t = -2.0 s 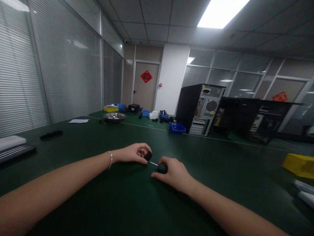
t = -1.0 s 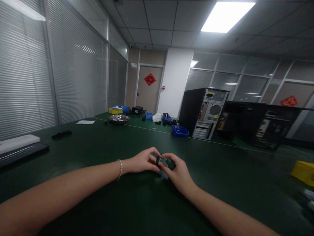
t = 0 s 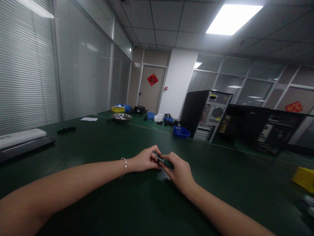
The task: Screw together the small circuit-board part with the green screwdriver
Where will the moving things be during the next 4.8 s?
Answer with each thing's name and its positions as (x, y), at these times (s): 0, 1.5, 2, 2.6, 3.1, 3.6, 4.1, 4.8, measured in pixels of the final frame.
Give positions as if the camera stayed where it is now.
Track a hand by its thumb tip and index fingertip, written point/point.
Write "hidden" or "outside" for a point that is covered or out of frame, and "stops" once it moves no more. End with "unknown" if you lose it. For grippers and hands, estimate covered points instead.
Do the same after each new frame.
small black plastic housing: (158, 160) (114, 126) (152, 149) (157, 153) (157, 154) stops
left hand: (162, 170)/(162, 157) (119, 122)/(120, 121) (154, 149)/(157, 148) (158, 155)/(161, 151) (158, 155)/(161, 153) stops
right hand: (164, 165)/(161, 159) (161, 170)/(158, 168) (166, 159)/(166, 150) (166, 158)/(162, 155) (166, 161)/(162, 157) stops

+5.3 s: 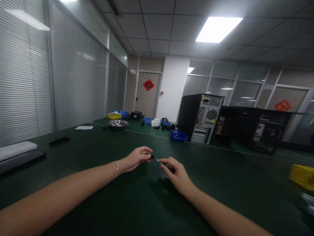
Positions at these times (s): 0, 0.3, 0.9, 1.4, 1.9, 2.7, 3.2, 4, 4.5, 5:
green-handled screwdriver: (166, 166) (166, 166) (167, 166) (167, 166) (168, 167) (168, 165) (168, 166) (164, 172) (168, 167) (167, 167)
small black plastic housing: (151, 156) (149, 155) (154, 157) (154, 158) (154, 159) (150, 168) (150, 172) (150, 165) (157, 167) (159, 165)
small green circuit board: (152, 157) (153, 157) (155, 157) (155, 158) (155, 159) (156, 170) (156, 176) (157, 177) (160, 167) (161, 166)
left hand: (152, 158)/(153, 153) (152, 158)/(150, 152) (154, 158)/(158, 157) (154, 156)/(157, 157) (155, 158)/(158, 158) (155, 163)/(154, 166) (156, 171)/(159, 172) (152, 172)/(156, 164) (159, 177)/(161, 165) (160, 175)/(164, 162)
right hand: (163, 166)/(158, 162) (163, 166)/(158, 162) (163, 166)/(159, 162) (163, 166)/(159, 163) (163, 166)/(159, 163) (165, 164)/(161, 161) (163, 165)/(160, 163) (160, 179)/(157, 174) (161, 171)/(160, 166) (161, 170)/(161, 167)

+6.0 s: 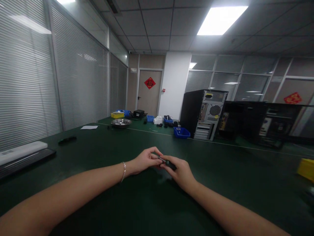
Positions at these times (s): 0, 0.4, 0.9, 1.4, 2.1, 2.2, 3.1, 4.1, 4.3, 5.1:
small black plastic housing: (160, 159) (132, 132) (110, 132) (118, 133) (157, 156) (156, 155) (156, 154) (158, 157) (158, 158) (154, 154)
left hand: (163, 163)/(163, 157) (131, 131)/(134, 130) (111, 129)/(112, 129) (120, 131)/(122, 132) (157, 156)/(161, 155) (156, 154)/(161, 154) (158, 158)/(161, 154) (158, 159)/(162, 156) (159, 159)/(162, 156) (154, 156)/(154, 149)
right hand: (164, 167)/(160, 157) (165, 167)/(161, 162) (165, 170)/(160, 166) (164, 170)/(160, 167) (166, 163)/(162, 156) stops

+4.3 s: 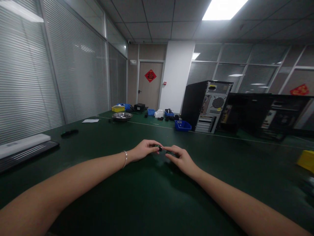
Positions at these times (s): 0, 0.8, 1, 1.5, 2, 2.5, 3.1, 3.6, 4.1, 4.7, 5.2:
green-handled screwdriver: (171, 153) (172, 152) (171, 152) (172, 152) (172, 152) (172, 153) (172, 152) (173, 150) (162, 137) (153, 136) (172, 142)
small black plastic housing: (159, 149) (156, 145) (156, 143) (158, 146) (159, 147) (159, 147) (159, 147) (152, 134) (141, 127) (144, 133) (157, 146)
small green circuit board: (160, 148) (156, 145) (157, 143) (159, 145) (160, 147) (160, 147) hidden hidden (147, 136) (153, 138) (160, 142)
left hand: (160, 150)/(164, 148) (156, 147)/(156, 141) (157, 146)/(160, 140) (158, 146)/(162, 145) (160, 147)/(162, 145) (158, 146)/(162, 146) (159, 145)/(162, 145) (152, 132)/(155, 133) (141, 129)/(142, 126) (145, 136)/(146, 132) (159, 151)/(161, 146)
right hand: (167, 155)/(163, 149) (167, 153)/(163, 147) (167, 154)/(163, 147) (168, 154)/(163, 146) (167, 154)/(163, 147) (167, 154)/(163, 147) (167, 154)/(163, 148) (169, 151)/(165, 145) (160, 142)/(159, 140) (151, 140)/(151, 138) (163, 144)/(162, 141)

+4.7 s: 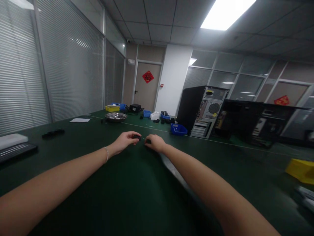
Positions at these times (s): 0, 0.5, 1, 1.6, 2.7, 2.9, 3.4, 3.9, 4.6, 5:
green-handled screwdriver: (148, 140) (169, 150) (165, 162) (164, 165) (164, 159) (164, 160) (174, 161) (170, 158) (170, 162) (169, 161)
small black plastic housing: (139, 138) (153, 154) (152, 160) (153, 162) (96, 128) (95, 125) (138, 138) (156, 152) (155, 154) (153, 154)
small green circuit board: (148, 144) (157, 150) (154, 161) hidden hidden hidden hidden (157, 152) (156, 154) (154, 154)
left hand: (140, 141)/(141, 136) (154, 160)/(157, 154) (155, 168)/(158, 161) (154, 165)/(158, 160) (95, 127)/(95, 124) (95, 126)/(96, 122) (139, 137)/(140, 135) (155, 154)/(158, 150) (156, 157)/(156, 151) (154, 158)/(153, 151)
right hand: (146, 145)/(146, 143) (160, 152)/(158, 148) (157, 166)/(153, 160) (160, 165)/(152, 163) (160, 162)/(156, 160) (160, 162)/(156, 161) (168, 161)/(164, 159) (169, 161)/(163, 155) (167, 165)/(160, 158) (166, 165)/(160, 158)

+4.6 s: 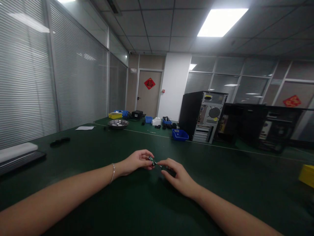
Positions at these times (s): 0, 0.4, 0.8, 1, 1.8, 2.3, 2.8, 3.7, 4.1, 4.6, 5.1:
small green circuit board: (153, 162) (151, 162) (153, 164) (153, 163) (151, 167) (148, 159) (153, 159) (154, 165) (154, 166) (153, 166) (153, 163)
left hand: (153, 165)/(154, 159) (152, 165)/(151, 159) (152, 165)/(152, 161) (152, 164)/(152, 162) (149, 166)/(151, 164) (148, 157)/(148, 154) (151, 162)/(155, 157) (154, 167)/(159, 162) (152, 167)/(157, 163) (152, 167)/(157, 164) (151, 164)/(155, 162)

